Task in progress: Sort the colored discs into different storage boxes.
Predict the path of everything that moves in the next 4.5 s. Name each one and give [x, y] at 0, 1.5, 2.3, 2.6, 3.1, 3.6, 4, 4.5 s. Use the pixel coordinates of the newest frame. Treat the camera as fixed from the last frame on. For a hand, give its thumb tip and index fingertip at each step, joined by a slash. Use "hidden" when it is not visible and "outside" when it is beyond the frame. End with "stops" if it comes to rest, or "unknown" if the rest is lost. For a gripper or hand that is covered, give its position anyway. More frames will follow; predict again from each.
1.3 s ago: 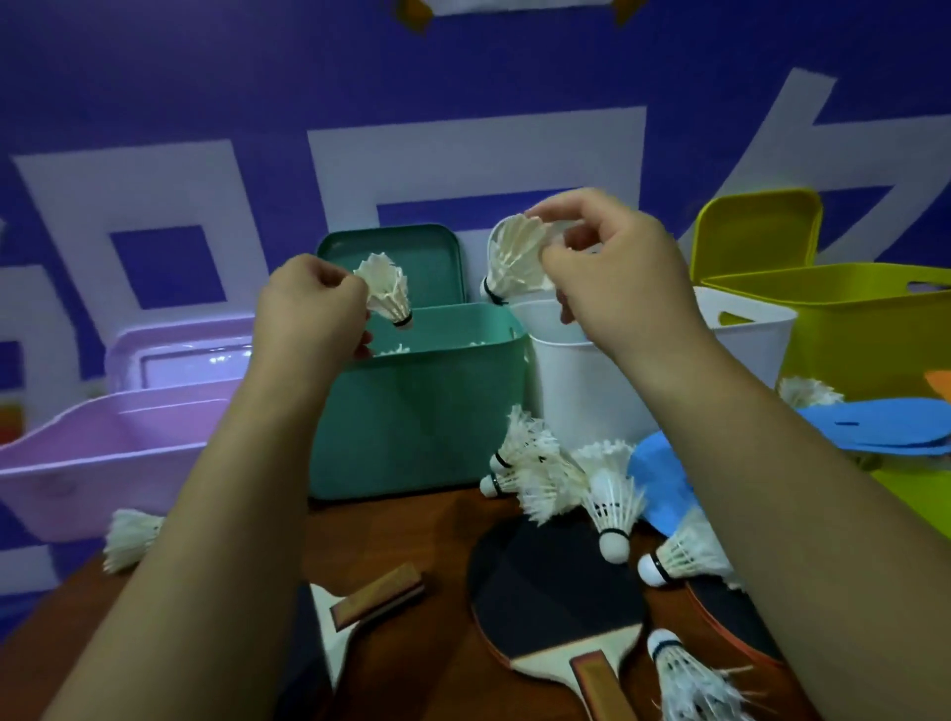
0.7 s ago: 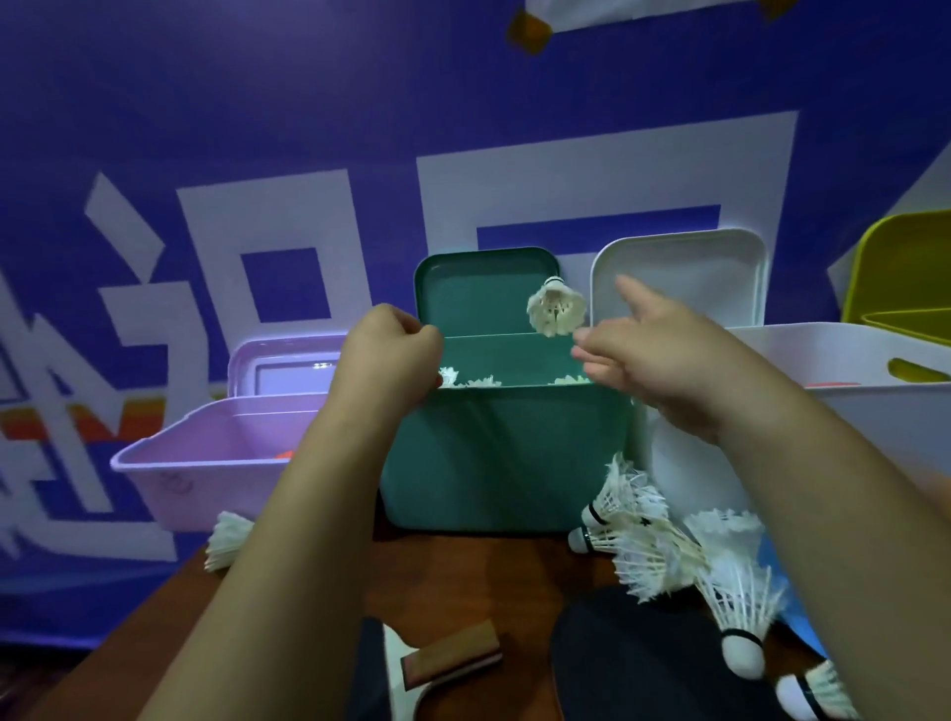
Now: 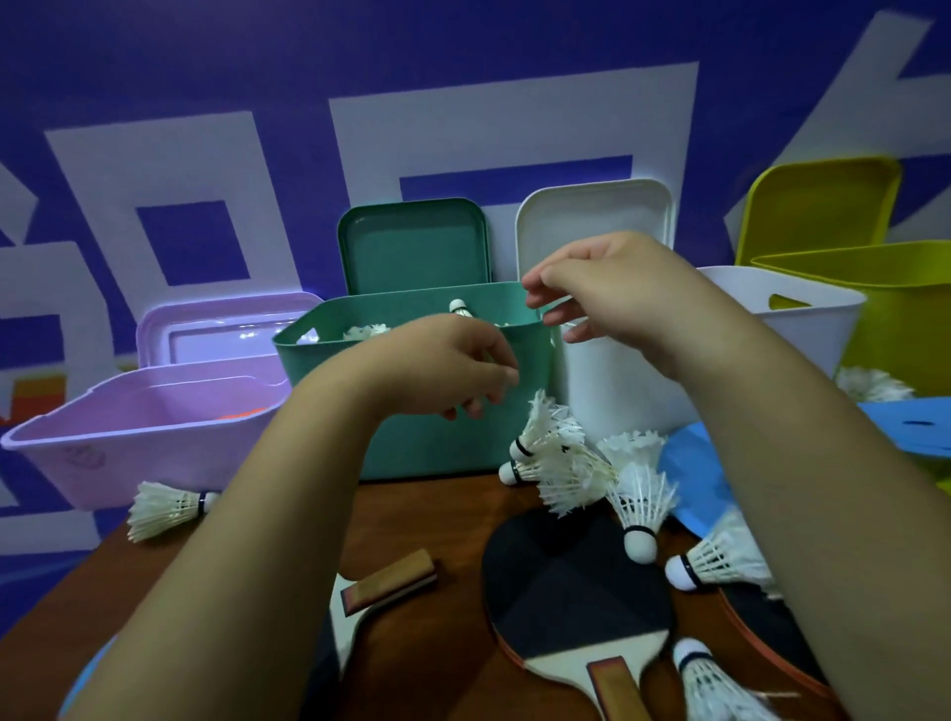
white feather shuttlecock: [632, 450] [597, 481] [406, 310] hidden hidden hidden hidden hidden
frayed white shuttlecock: [716, 688] [701, 549] [509, 222] [514, 226] [503, 315] stops
white feather shuttlecock: [544, 427] [544, 427] [544, 427] [544, 427] [544, 427] [544, 427] [511, 430] [478, 437]
left hand: [512, 373]/[513, 376] [623, 449]/[616, 446] [368, 269]/[366, 257] [373, 284]/[384, 296] [437, 301]/[444, 317] [520, 425]/[558, 387] [496, 427]/[511, 417] [466, 429]/[470, 418]
right hand: [548, 278]/[524, 292] [727, 525]/[726, 540] [540, 227]/[526, 202] [538, 225]/[521, 199] [553, 258]/[517, 257] [578, 360]/[563, 378] [597, 425]/[548, 438] [585, 442]/[586, 446]

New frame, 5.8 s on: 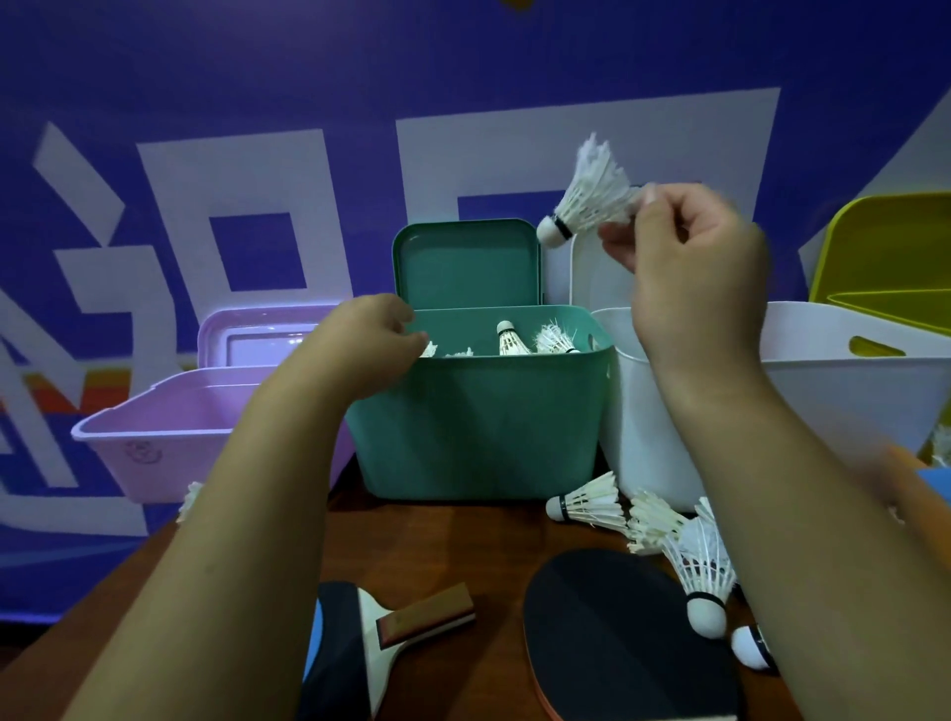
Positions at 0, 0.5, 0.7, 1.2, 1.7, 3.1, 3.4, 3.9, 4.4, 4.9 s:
white feather shuttlecock: [588, 193] [482, 341] [482, 341] [482, 341] [482, 341] hidden hidden hidden hidden hidden
white feather shuttlecock: [703, 577] [703, 577] [703, 577] [703, 577] [703, 577] [703, 577] [703, 577] [719, 577] [679, 524] [587, 429]
white feather shuttlecock: [753, 647] [753, 647] [753, 647] [753, 647] [753, 647] [753, 647] [753, 647] [753, 647] [767, 628] [663, 579]
left hand: [421, 330]/[411, 316] [426, 326]/[433, 330] [476, 331]/[481, 338] [573, 484]/[628, 463] [569, 481]/[573, 469] [485, 321]/[490, 331] [596, 396]/[592, 408] [730, 564]/[700, 525] [673, 507]/[646, 488] [592, 412]/[572, 409]
right hand: [662, 193]/[630, 210] [567, 310]/[533, 302] [587, 333]/[544, 339] [678, 474]/[638, 482] [666, 526]/[644, 506] [616, 331]/[592, 308] [724, 403]/[691, 397] [800, 506]/[776, 508] [776, 569]/[712, 537] [653, 556]/[660, 549]

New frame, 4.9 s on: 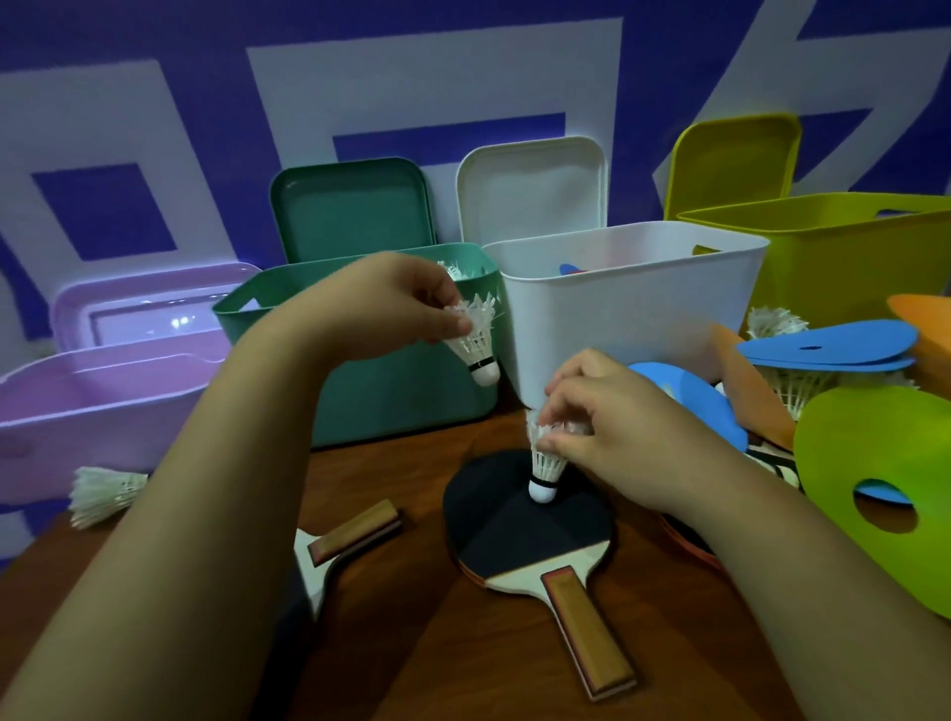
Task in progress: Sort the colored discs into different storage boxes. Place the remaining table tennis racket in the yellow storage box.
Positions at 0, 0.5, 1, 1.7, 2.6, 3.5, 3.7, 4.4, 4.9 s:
white feather shuttlecock: [474, 340] [365, 238] [312, 286] stops
white feather shuttlecock: [548, 453] [457, 357] [383, 254] [364, 274] hidden hidden hidden hidden hidden
black table tennis racket: [308, 562] [308, 562] [308, 562] [308, 562] [308, 562] [259, 585] [261, 573] [281, 508] [280, 517]
flat blue disc: hidden hidden hidden hidden [197, 591] [163, 569] [166, 582] [99, 387] [141, 386]
left hand: [474, 323]/[459, 324] [354, 221]/[351, 222] [265, 293]/[282, 303] [283, 282]/[296, 298] [254, 606]/[207, 546] [136, 562]/[141, 520] [155, 567]/[179, 534] [7, 312]/[16, 296] [128, 399]/[106, 366]
right hand: [538, 436]/[544, 430] [475, 356]/[478, 347] [413, 256]/[407, 254] [400, 250]/[369, 257] [372, 551]/[350, 498] [351, 539]/[344, 531] [352, 507]/[338, 509] [361, 451]/[355, 440] [360, 452]/[353, 439]

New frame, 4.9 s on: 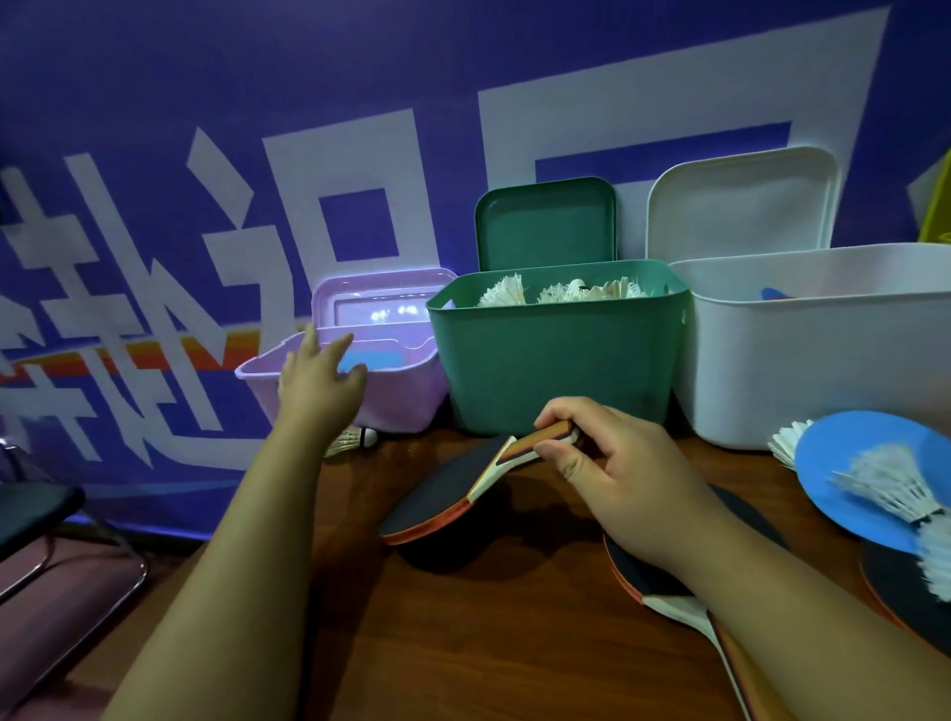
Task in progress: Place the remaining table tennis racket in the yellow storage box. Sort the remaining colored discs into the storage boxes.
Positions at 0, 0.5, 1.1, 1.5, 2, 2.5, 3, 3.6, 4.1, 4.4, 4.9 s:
black table tennis racket: [464, 483] [472, 466] [604, 322] outside outside outside hidden hidden hidden hidden hidden
left hand: [364, 368]/[352, 341] [389, 354]/[401, 348] [511, 324]/[522, 335] [783, 245]/[806, 253] [945, 307]/[928, 264] [910, 332]/[915, 297] outside outside outside outside outside
right hand: [545, 442]/[539, 430] [558, 427]/[552, 414] [763, 305]/[758, 286] outside outside outside outside outside outside outside outside

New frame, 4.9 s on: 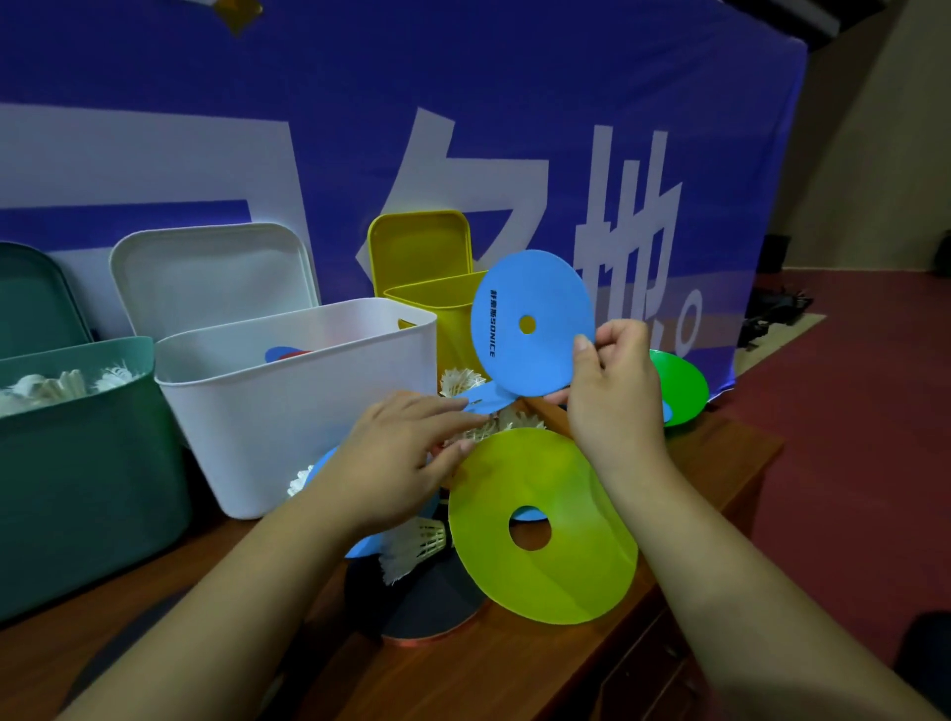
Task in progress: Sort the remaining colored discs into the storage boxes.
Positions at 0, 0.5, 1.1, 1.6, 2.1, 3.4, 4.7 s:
flat blue disc: [530, 323] [548, 314] [467, 294] outside outside outside outside
flat blue disc: [484, 398] [467, 384] [315, 328] outside hidden outside hidden
left hand: [467, 437]/[481, 421] [442, 403]/[455, 375] [277, 300]/[273, 229] outside unknown
right hand: [584, 338]/[592, 340] [582, 356]/[593, 353] [508, 339]/[516, 304] [31, 398]/outside outside outside outside

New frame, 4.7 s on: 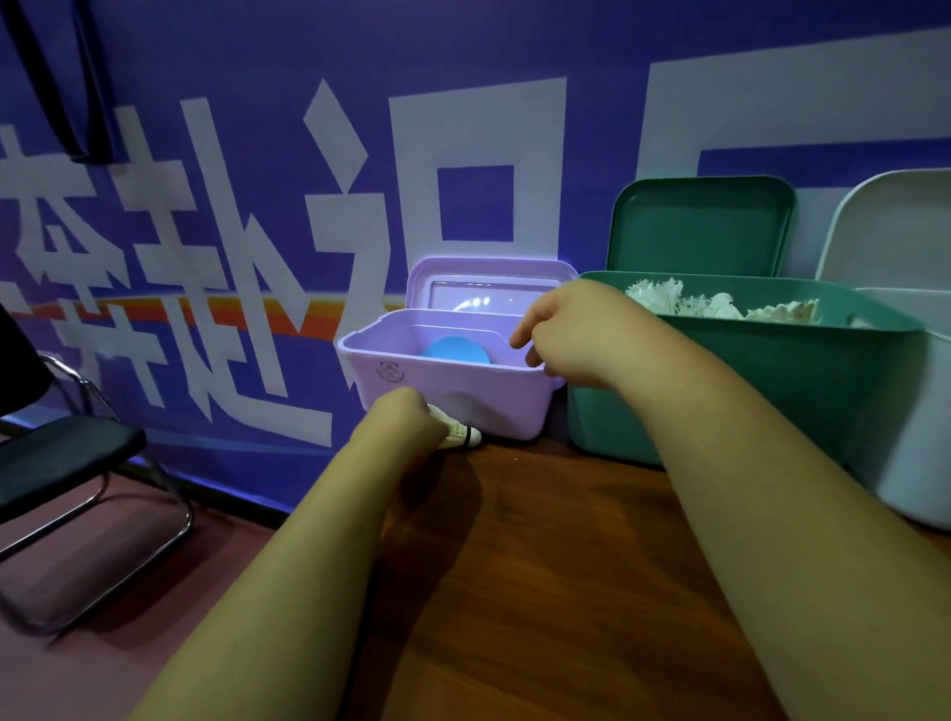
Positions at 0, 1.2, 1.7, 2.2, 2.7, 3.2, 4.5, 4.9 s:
white feather shuttlecock: [452, 431] [769, 288] hidden hidden hidden hidden hidden hidden
black table tennis racket: outside outside [855, 635] [934, 641] outside outside hidden hidden
left hand: [482, 436]/[430, 418] [723, 276]/[699, 244] [857, 317]/[872, 316] outside outside outside outside outside
right hand: [556, 337]/[510, 349] [830, 609]/[818, 566] [820, 606]/[870, 542] outside outside outside outside unknown

